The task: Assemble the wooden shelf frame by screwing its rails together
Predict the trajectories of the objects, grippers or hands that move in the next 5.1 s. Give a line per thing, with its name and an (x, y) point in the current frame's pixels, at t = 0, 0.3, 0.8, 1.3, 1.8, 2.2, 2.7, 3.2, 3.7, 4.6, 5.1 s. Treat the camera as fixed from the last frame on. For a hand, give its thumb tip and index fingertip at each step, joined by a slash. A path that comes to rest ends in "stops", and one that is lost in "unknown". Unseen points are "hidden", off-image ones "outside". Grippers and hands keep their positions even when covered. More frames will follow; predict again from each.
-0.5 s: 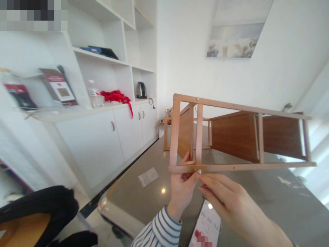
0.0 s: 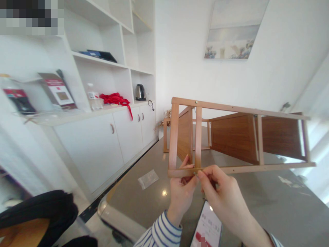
metal hex key: (200, 178) (200, 178) (200, 181) (198, 180) hidden hidden hidden (200, 185) (198, 182) (198, 186) (198, 187)
left hand: (198, 176)/(194, 167) (200, 177)/(193, 167) (199, 176)/(194, 166) (200, 177)/(194, 168) (200, 177)/(194, 169) (199, 179)/(193, 169) (199, 178)/(194, 170) (199, 178)/(194, 170) (199, 179)/(194, 170) (199, 182)/(194, 173) (198, 183)/(193, 174)
right hand: (201, 176)/(201, 179) (204, 187)/(199, 178) (204, 185)/(209, 200) (202, 191)/(196, 191) (207, 195)/(195, 185) (201, 181)/(202, 189) (207, 191)/(199, 181) (205, 188)/(212, 198) (200, 188)/(206, 197) (203, 191)/(209, 202) (202, 193)/(208, 204)

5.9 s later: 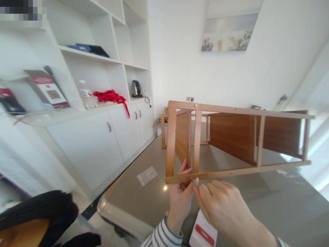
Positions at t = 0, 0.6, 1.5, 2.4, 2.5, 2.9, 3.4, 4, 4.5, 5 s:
wooden shelf frame: (232, 139) (231, 139) (230, 143) (229, 151) (228, 151) (227, 151) (233, 149) (230, 150) (233, 150) (229, 149)
metal hex key: (195, 184) (195, 184) hidden (233, 175) (232, 175) (231, 175) (234, 186) (233, 193) (234, 193) (237, 194)
left hand: (196, 180)/(191, 172) (196, 179)/(191, 172) (190, 180)/(185, 171) (176, 187)/(175, 190) (175, 188)/(175, 191) (169, 187)/(170, 183) (180, 154)/(183, 142) (186, 155)/(192, 146) stops
right hand: (199, 191)/(204, 201) (199, 189)/(204, 202) (200, 198)/(204, 208) (240, 183)/(235, 182) (239, 183)/(235, 183) (239, 182)/(234, 181) (242, 194)/(238, 191) (240, 203)/(238, 201) (201, 163)/(200, 159) (191, 157)/(189, 156)

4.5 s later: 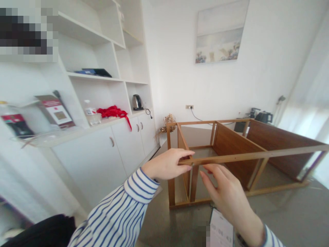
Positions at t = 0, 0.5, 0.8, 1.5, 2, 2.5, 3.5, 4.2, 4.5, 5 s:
wooden shelf frame: (235, 158) (231, 158) (228, 157) (229, 152) (232, 151) (236, 153) (236, 155) (237, 156) stops
left hand: (191, 168)/(197, 154) (189, 167)/(196, 156) (187, 167)/(195, 156) (191, 155)/(195, 144) (191, 156)/(194, 146) (195, 161)/(198, 151) (197, 163)/(202, 154) (198, 165)/(203, 155) stops
right hand: (205, 175)/(204, 170) (194, 169)/(192, 168) (193, 169)/(191, 170) (223, 195)/(221, 196) (223, 199)/(218, 197) (242, 193)/(238, 191) (202, 164)/(200, 165) (201, 162)/(206, 163) (201, 162)/(202, 157) (204, 164)/(202, 156)

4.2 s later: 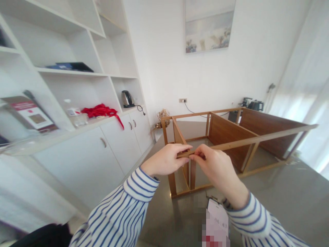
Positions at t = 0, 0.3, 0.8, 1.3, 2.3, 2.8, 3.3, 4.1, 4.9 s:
left hand: (190, 160)/(195, 149) (190, 159)/(196, 150) (190, 162)/(194, 149) (184, 153)/(191, 149) (185, 152)/(188, 148) (185, 152)/(190, 148) (185, 152)/(189, 148) (185, 151)/(189, 143) (191, 159)/(193, 152)
right hand: (194, 156)/(198, 157) (194, 156)/(194, 152) (196, 158)/(194, 150) (197, 158)/(197, 151) (197, 160)/(197, 154) (197, 160)/(196, 151) (194, 162)/(191, 159) (200, 192)/(199, 197) (206, 185)/(202, 185)

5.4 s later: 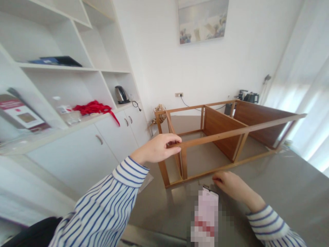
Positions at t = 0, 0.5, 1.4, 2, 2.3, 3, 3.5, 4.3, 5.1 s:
wooden shelf frame: (224, 139) (223, 137) (223, 138) (220, 137) stops
small dark screw: (205, 187) (207, 186) (182, 150) (178, 148) (178, 148) (179, 148) (180, 148) hidden hidden
right hand: (217, 180)/(215, 184) (210, 186)/(209, 190) (186, 154)/(184, 154) (181, 149)/(182, 151) (181, 149)/(181, 149) (184, 150)/(181, 149) (184, 149)/(182, 149) (230, 172)/(227, 171) (207, 185)/(205, 190)

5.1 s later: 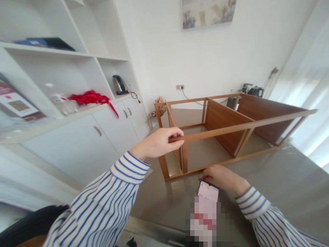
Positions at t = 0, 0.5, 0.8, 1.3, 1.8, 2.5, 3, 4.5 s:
wooden shelf frame: (225, 132) (223, 131) (223, 132) (224, 132) (224, 130) (220, 129) stops
left hand: (184, 143)/(182, 142) (183, 144)/(182, 141) (180, 145)/(183, 141) (181, 145)/(186, 139) (176, 132)/(182, 132) (175, 136)/(179, 135) (175, 134)/(179, 134) (177, 149)/(181, 140)
right hand: (207, 180)/(205, 184) (207, 179)/(207, 181) (208, 178)/(208, 181) (209, 176)/(208, 180) (209, 171)/(208, 173) (182, 144)/(184, 139) (183, 143)/(184, 140) (184, 142)/(186, 139)

